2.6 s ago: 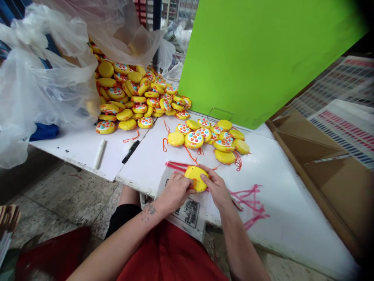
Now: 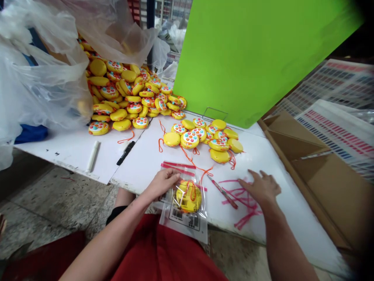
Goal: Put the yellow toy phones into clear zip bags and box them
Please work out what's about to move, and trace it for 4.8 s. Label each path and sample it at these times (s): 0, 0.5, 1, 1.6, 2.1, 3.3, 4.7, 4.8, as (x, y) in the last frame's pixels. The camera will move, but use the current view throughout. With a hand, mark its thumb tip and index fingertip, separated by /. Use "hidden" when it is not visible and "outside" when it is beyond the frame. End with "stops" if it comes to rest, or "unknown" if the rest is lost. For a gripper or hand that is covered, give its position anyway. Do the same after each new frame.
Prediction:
yellow toy phone: (188, 196) (188, 195) (188, 194) (218, 170) (295, 162) hidden hidden hidden
yellow toy phone: (220, 155) (220, 155) (220, 155) (220, 155) (218, 155) (211, 172) (183, 187) (182, 190)
clear zip bag: (189, 197) (186, 194) (188, 194) (216, 170) (295, 163) hidden hidden hidden
clear zip bag: hidden hidden hidden (185, 206) (184, 205) (180, 199) stops
left hand: (181, 175)/(181, 178) (181, 176)/(179, 179) (174, 178)/(178, 178) (180, 179)/(177, 187) (188, 190)/(183, 183) (186, 187)/(184, 166) (186, 185)/(183, 185) (186, 184)/(183, 184)
right hand: (243, 178)/(248, 172) (196, 178)/(195, 176) (206, 182)/(205, 182) (239, 173)/(237, 175) (222, 156)/(222, 154) (217, 174)/(218, 163) (192, 177)/(189, 169) unknown

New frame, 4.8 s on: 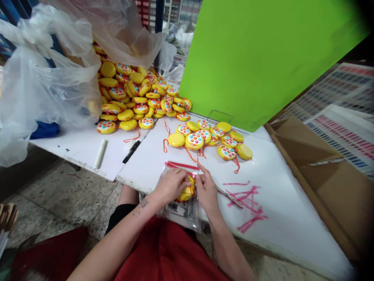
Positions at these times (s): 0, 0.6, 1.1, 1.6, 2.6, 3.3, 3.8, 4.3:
yellow toy phone: (186, 189) (188, 200) (187, 196) (190, 196) (188, 195) (189, 193) (299, 148) hidden
clear zip bag: (182, 199) (188, 198) (187, 197) (192, 197) (188, 193) (189, 192) (302, 149) hidden
left hand: (191, 183)/(187, 184) (182, 176)/(179, 173) (184, 174)/(188, 174) (185, 177)/(191, 175) (183, 176)/(181, 179) (177, 174)/(176, 180) (192, 197)/(188, 188) (188, 187)/(183, 182)

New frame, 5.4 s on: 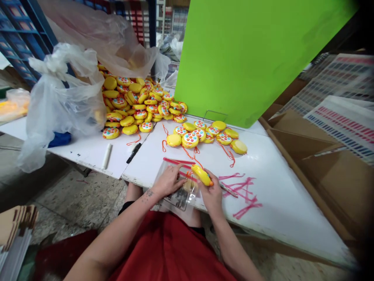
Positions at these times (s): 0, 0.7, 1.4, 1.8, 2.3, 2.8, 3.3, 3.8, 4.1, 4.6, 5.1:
yellow toy phone: (202, 175) (195, 160) (185, 171) (179, 185) (181, 178) (185, 174) (187, 175) (185, 175) (185, 175) (185, 174) (186, 172)
clear zip bag: (181, 191) (181, 182) (181, 183) (180, 182) (181, 176) (184, 173) stops
left hand: (186, 181)/(184, 166) (183, 171)/(183, 169) (185, 168)/(184, 168) (187, 167)/(184, 168) (177, 161)/(174, 161) (181, 157)/(183, 160) (181, 159)/(185, 161) (179, 157)/(180, 160) (180, 159)/(177, 162) (177, 157)/(179, 158) (173, 157)/(172, 161)
right hand: (200, 180)/(205, 170) (196, 166)/(200, 156) (197, 161)/(194, 160) (195, 162)/(192, 155) (196, 157)/(194, 151) (187, 156)/(184, 145) (203, 155)/(200, 148) (245, 165)/(242, 157) (205, 158)/(202, 160) (198, 163)/(197, 158) (201, 158)/(197, 162)

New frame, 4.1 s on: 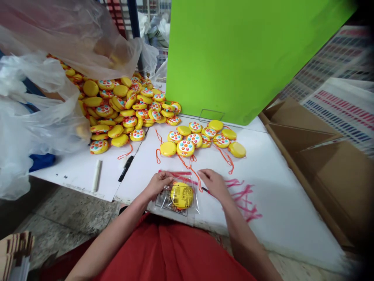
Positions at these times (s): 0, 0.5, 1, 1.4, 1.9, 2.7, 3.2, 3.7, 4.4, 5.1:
yellow toy phone: (182, 195) (182, 193) (183, 192) (219, 162) hidden hidden hidden hidden hidden hidden
yellow toy phone: (237, 149) (237, 149) (237, 149) (237, 149) (237, 150) (207, 165) (201, 165) (189, 165) (183, 185) (176, 196)
clear zip bag: (182, 195) (182, 193) (183, 193) (218, 162) hidden hidden hidden hidden hidden hidden
left hand: (175, 178)/(173, 180) (172, 177)/(175, 174) (168, 177)/(167, 181) (174, 176)/(173, 183) (179, 187)/(178, 183) (183, 187)/(179, 181) (183, 183)/(181, 180) (186, 186)/(188, 181) (186, 185)/(183, 182) (173, 174)/(169, 167)
right hand: (202, 172)/(200, 173) (195, 178)/(194, 170) (198, 174)/(195, 176) (236, 163)/(236, 165) (236, 146)/(247, 143) (209, 167)/(212, 159) (205, 166)/(209, 162) (193, 167)/(197, 160) (194, 173)/(191, 172) (192, 173)/(191, 165)

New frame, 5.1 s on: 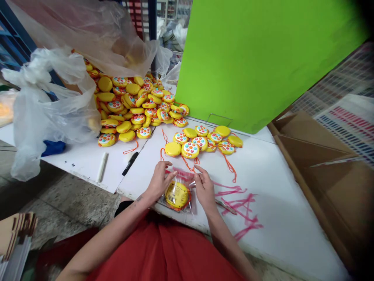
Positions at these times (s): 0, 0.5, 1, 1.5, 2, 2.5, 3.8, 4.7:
left hand: (176, 172)/(173, 165) (180, 176)/(177, 176) (181, 179)/(186, 177) (174, 175)/(173, 176) (174, 174)/(173, 178) (170, 178)/(173, 177) (181, 181)/(180, 182) (184, 183)/(182, 168)
right hand: (195, 174)/(195, 166) (190, 174)/(188, 165) (185, 170)/(180, 161) (233, 180)/(234, 178) (191, 175)/(189, 174) (196, 180)/(194, 179) (195, 156)/(199, 147) (187, 157)/(193, 142)

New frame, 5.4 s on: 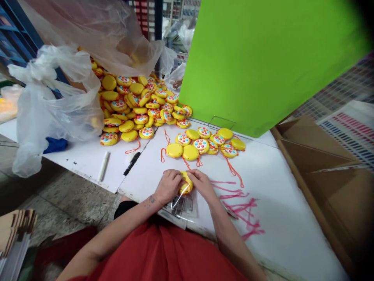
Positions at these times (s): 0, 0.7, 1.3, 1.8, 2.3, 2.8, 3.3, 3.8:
yellow toy phone: (185, 183) (181, 197) (179, 194) (181, 198) (179, 195) (179, 195) (181, 193) (182, 193)
clear zip bag: (182, 201) (181, 196) (180, 191) (181, 197) (181, 195) stops
left hand: (183, 182)/(183, 181) (184, 181)/(183, 183) (176, 174)/(175, 178) (180, 179)/(185, 179) (174, 175)/(174, 176) (175, 177)/(174, 180) (172, 178)/(174, 179) (172, 176)/(170, 184)
right hand: (188, 173)/(186, 173) (194, 177)/(193, 168) (196, 175)/(198, 165) (184, 173)/(179, 163) (233, 183)/(234, 181) (191, 178)/(189, 179) (198, 182)/(196, 181) (196, 178)/(195, 169)

